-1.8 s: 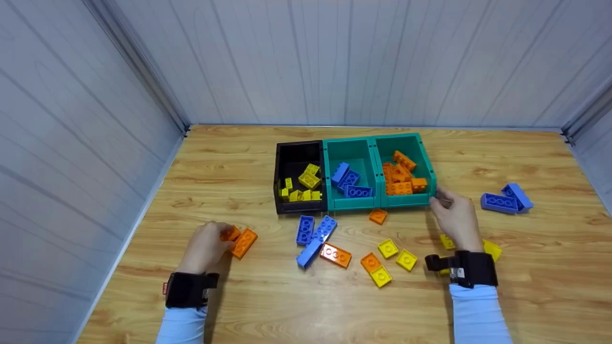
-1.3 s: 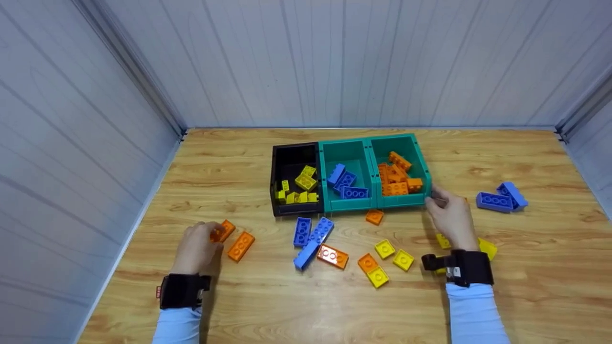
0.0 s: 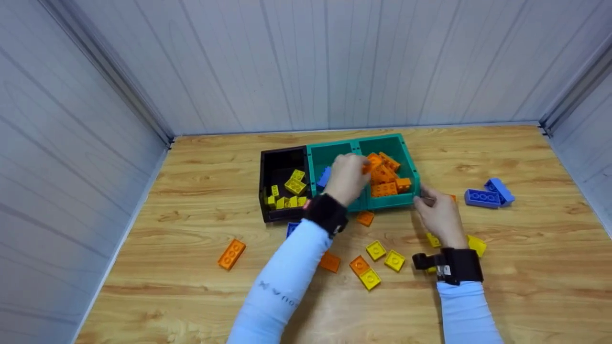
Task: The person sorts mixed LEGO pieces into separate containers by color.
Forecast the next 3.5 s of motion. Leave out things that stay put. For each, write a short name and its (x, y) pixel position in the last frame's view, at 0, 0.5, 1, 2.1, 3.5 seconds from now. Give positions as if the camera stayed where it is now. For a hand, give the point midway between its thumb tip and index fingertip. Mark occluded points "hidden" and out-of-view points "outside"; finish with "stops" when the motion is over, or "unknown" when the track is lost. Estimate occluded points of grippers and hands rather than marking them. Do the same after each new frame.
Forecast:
orange rectangular LEGO piece: (371, 163) (390, 171) (390, 172) (390, 172) hidden
orange rectangular LEGO piece: (231, 254) (231, 254) (231, 254) (232, 251) (383, 163)
left hand: (367, 168) (386, 166) (338, 174) (228, 247) (375, 165)

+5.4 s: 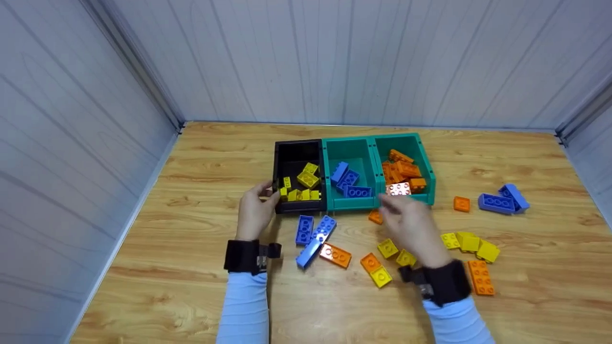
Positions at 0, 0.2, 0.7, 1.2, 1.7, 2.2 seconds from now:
blue rectangular LEGO brick: (309, 252) (309, 252) (307, 263) (301, 276) (345, 224) (348, 175)
right hand: (375, 203) (324, 231) (300, 263) (292, 282) (336, 227) (343, 178)

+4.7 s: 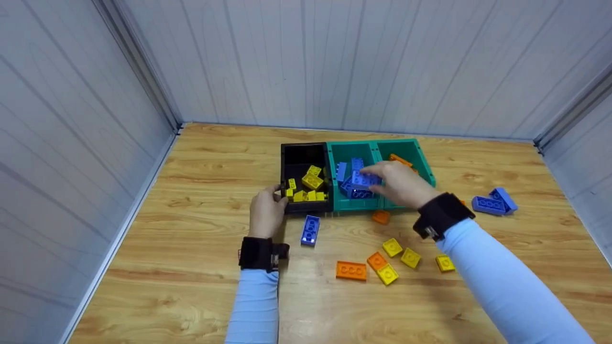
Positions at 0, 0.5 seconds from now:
blue eight-stud LEGO brick: (365, 179) (352, 172)
right hand: (360, 180) (351, 170)

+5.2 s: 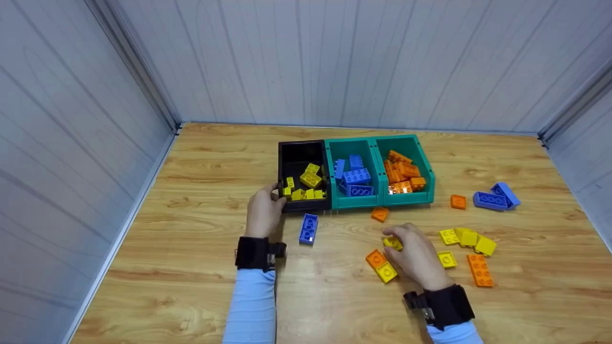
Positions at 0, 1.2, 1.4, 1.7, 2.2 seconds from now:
flat yellow square LEGO plate: (392, 243) (399, 235) (379, 219) (335, 190) (306, 175)
right hand: (381, 239) (388, 232) (366, 216) (323, 190) (297, 176)

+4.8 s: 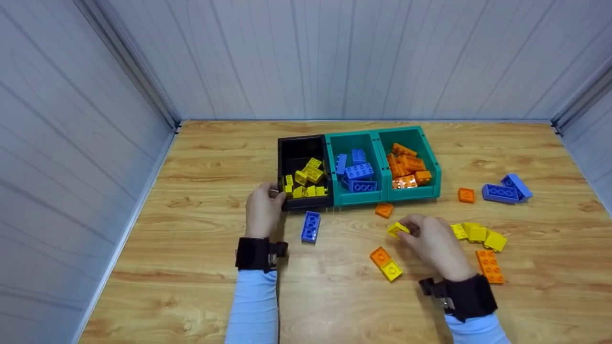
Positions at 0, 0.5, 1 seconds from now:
flat yellow square LEGO plate: (398, 229) (327, 179) (300, 167)
right hand: (396, 228) (324, 179) (300, 164)

